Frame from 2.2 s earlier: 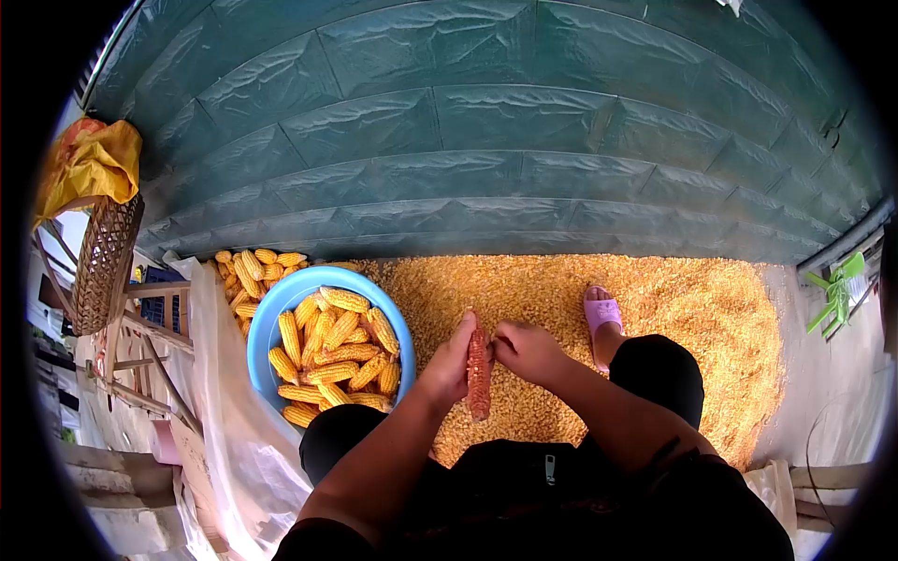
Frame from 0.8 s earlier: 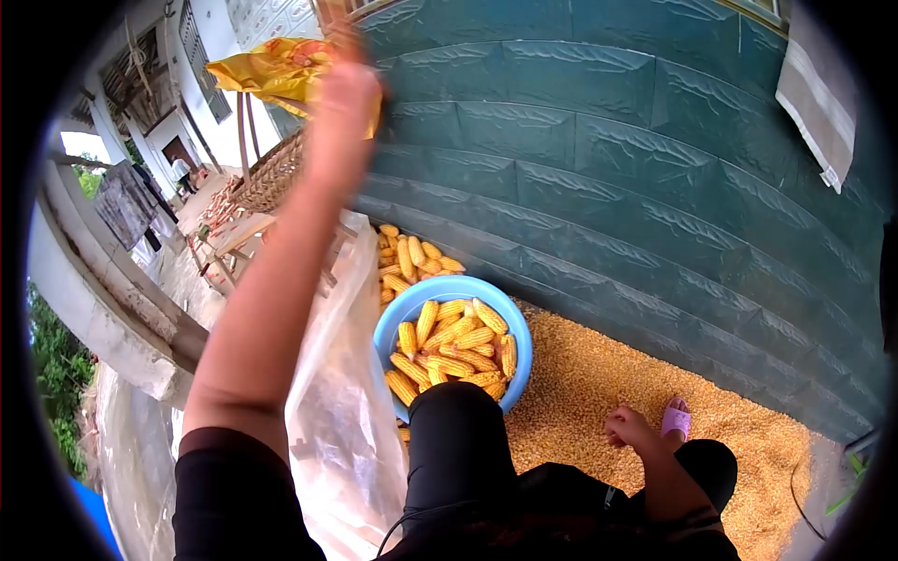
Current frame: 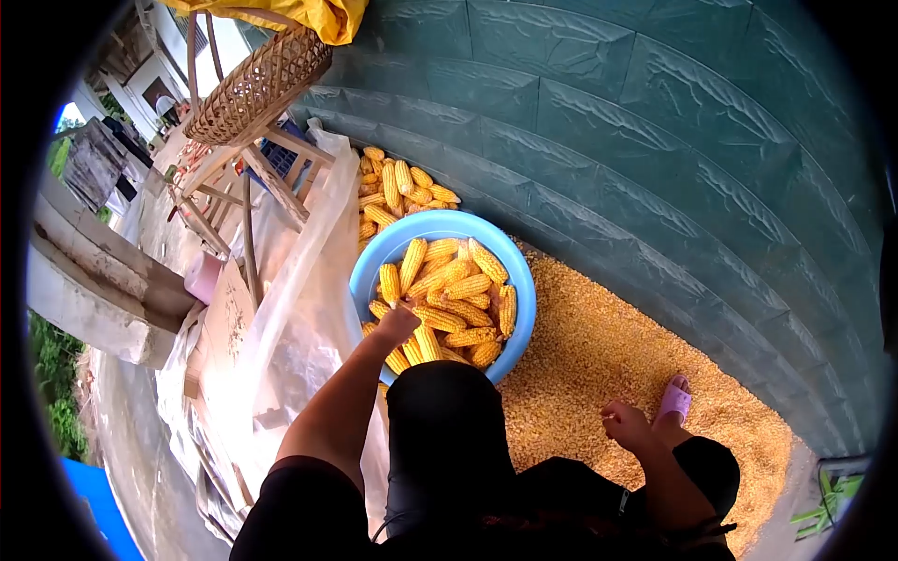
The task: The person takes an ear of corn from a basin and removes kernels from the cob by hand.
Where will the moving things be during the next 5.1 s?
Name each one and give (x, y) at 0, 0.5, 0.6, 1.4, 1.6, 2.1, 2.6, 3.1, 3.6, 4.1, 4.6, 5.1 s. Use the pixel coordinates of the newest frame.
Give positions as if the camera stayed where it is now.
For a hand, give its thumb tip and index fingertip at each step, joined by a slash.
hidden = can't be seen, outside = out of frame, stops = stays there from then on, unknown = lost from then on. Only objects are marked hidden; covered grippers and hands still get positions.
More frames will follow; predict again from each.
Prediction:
yellow ear of corn: (413, 262) (411, 266) (409, 264) (514, 288) (609, 344) (587, 371) (592, 374) (580, 380) (589, 378) (586, 376) (582, 379) (585, 385)
left hand: (417, 320)/(412, 324) (417, 262)/(400, 250) (421, 264)/(402, 248) (543, 252)/(545, 261) (660, 331)/(650, 327) (621, 330)/(626, 337) (630, 336)/(624, 336) (616, 338)/(617, 346) (634, 333)/(642, 340) (629, 329)/(629, 341) (620, 332)/(620, 341) (636, 339)/(636, 342)
right hand: (605, 421)/(604, 415) (595, 433)/(595, 429) (593, 430)/(591, 427) (603, 399)/(594, 398) (654, 376)/(628, 371) (600, 403)/(616, 389) (601, 400)/(618, 389) (593, 409)/(615, 396) (602, 399)/(606, 386) (597, 401)/(606, 387) (596, 404)/(607, 392) (604, 400)/(601, 390)

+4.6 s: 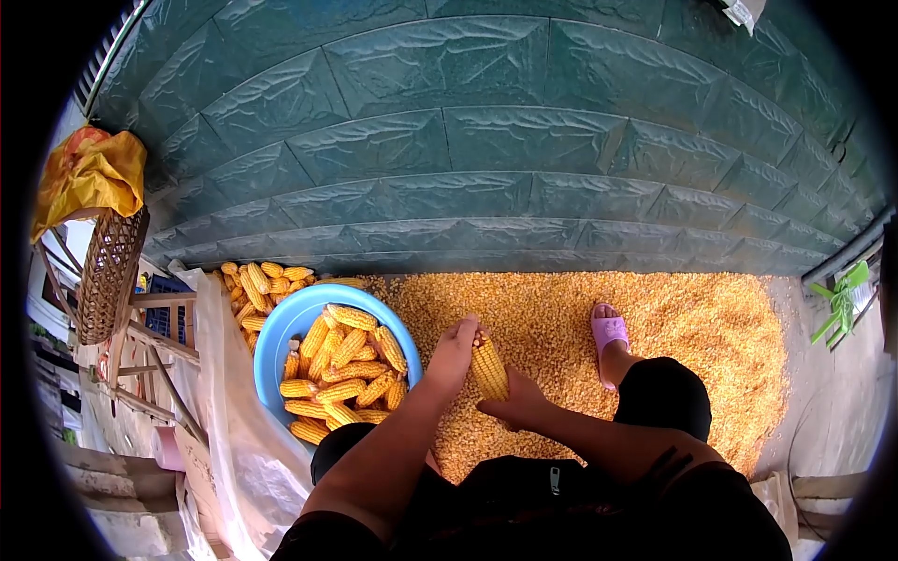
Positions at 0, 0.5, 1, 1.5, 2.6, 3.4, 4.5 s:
left hand: (474, 323)/(483, 330) (488, 324)/(493, 325) (494, 329)/(498, 329) (484, 322)/(494, 334) (500, 336)/(497, 332) (483, 332)/(489, 338) (468, 321)/(493, 329)
right hand: (481, 406)/(496, 384) (485, 400)/(483, 389) (488, 391)/(487, 379) (481, 397)/(492, 361) (486, 393)/(509, 373) (485, 399)/(501, 370) (486, 401)/(478, 380)

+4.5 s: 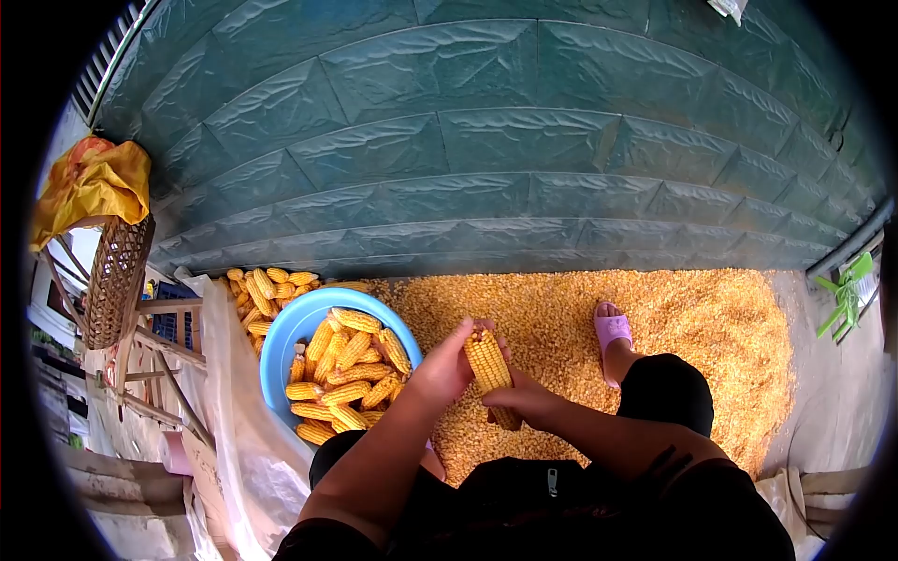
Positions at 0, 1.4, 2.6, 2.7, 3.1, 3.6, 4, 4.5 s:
left hand: (467, 320)/(492, 328) (460, 316)/(487, 325) (483, 334)/(486, 327) (482, 333)/(484, 333) (484, 333)/(478, 337) (471, 335)/(475, 337) (482, 330)/(480, 341) (473, 329)/(478, 339)
right hand: (486, 399)/(479, 379) (483, 399)/(476, 388) (484, 399)/(478, 376) (481, 402)/(483, 369) (484, 399)/(501, 378) (483, 405)/(503, 380) (492, 396)/(513, 370) (493, 394)/(508, 369)

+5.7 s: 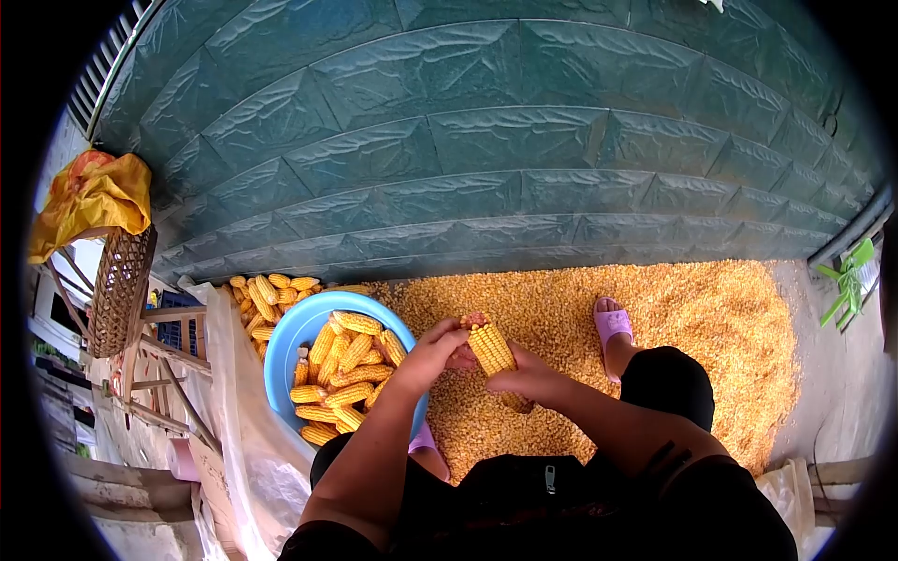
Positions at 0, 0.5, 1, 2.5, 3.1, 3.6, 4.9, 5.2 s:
left hand: (465, 330)/(473, 327) (468, 324)/(481, 327) (470, 329)/(483, 316) (480, 330)/(469, 345) (471, 323)/(472, 338) (481, 338)/(470, 347) (472, 347)/(477, 343) (470, 346)/(477, 319)
right hand: (491, 383)/(487, 362) (484, 395)/(471, 373) (491, 372)/(479, 381) (490, 396)/(510, 370) (494, 389)/(503, 366) (504, 387)/(512, 358) (516, 379)/(517, 350) (515, 384)/(509, 362)

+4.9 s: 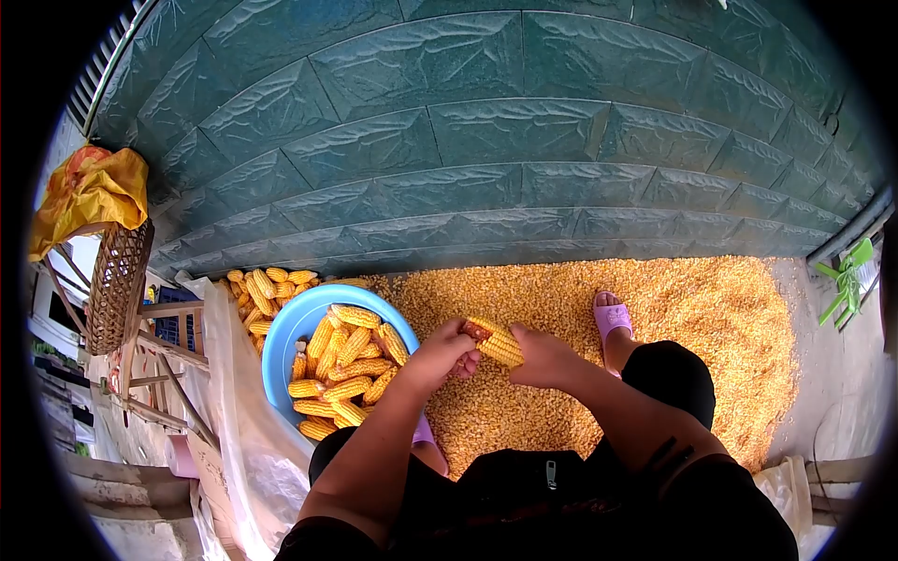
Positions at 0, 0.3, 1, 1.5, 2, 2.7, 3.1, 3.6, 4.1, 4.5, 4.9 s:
yellow ear of corn: (500, 345) (509, 352) (507, 360) (510, 311) (512, 304) (453, 322) (432, 322) (429, 326) (433, 312) (427, 314) (431, 323)
left hand: (473, 340)/(478, 336) (471, 339)/(478, 312) (477, 322)/(481, 329) (460, 315)/(484, 328) (486, 330)/(508, 344) (431, 284)/(464, 300) (417, 285)/(436, 296) (408, 284)/(423, 289) (428, 273)/(426, 278) (423, 274)/(417, 279) (424, 282)/(428, 290)
right hand: (516, 373)/(518, 343) (516, 378)/(510, 356) (510, 383)/(504, 366) (540, 292)/(533, 286) (508, 309)/(496, 316) (485, 328)/(460, 352) (456, 346)/(444, 345) (456, 352)/(436, 353) (445, 340)/(451, 341) (435, 339)/(440, 344) (450, 349)/(447, 350)

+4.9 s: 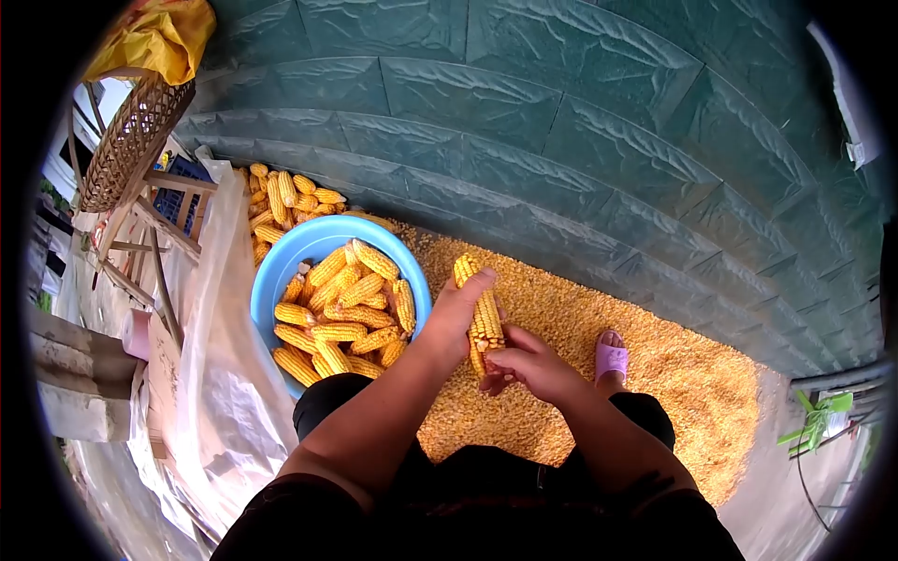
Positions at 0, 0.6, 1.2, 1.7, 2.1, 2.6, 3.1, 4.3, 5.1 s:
yellow ear of corn: (480, 313) (492, 306) (491, 310) (493, 306) (491, 308) (494, 308) stops
left hand: (491, 270)/(486, 276) (507, 275)/(500, 277) (504, 272)/(499, 276) (502, 273)/(503, 280) (499, 276)/(503, 280) (503, 276)/(503, 280) (504, 280)/(499, 281) (516, 282)/(507, 283) (499, 278)/(497, 281)
right hand: (493, 348)/(483, 345) (485, 359)/(479, 350) (497, 351)/(480, 345) (483, 356)/(487, 326) (494, 354)/(488, 355) (492, 360)/(487, 345) (484, 361)/(490, 341) (489, 351)/(493, 336) (495, 355)/(491, 333)

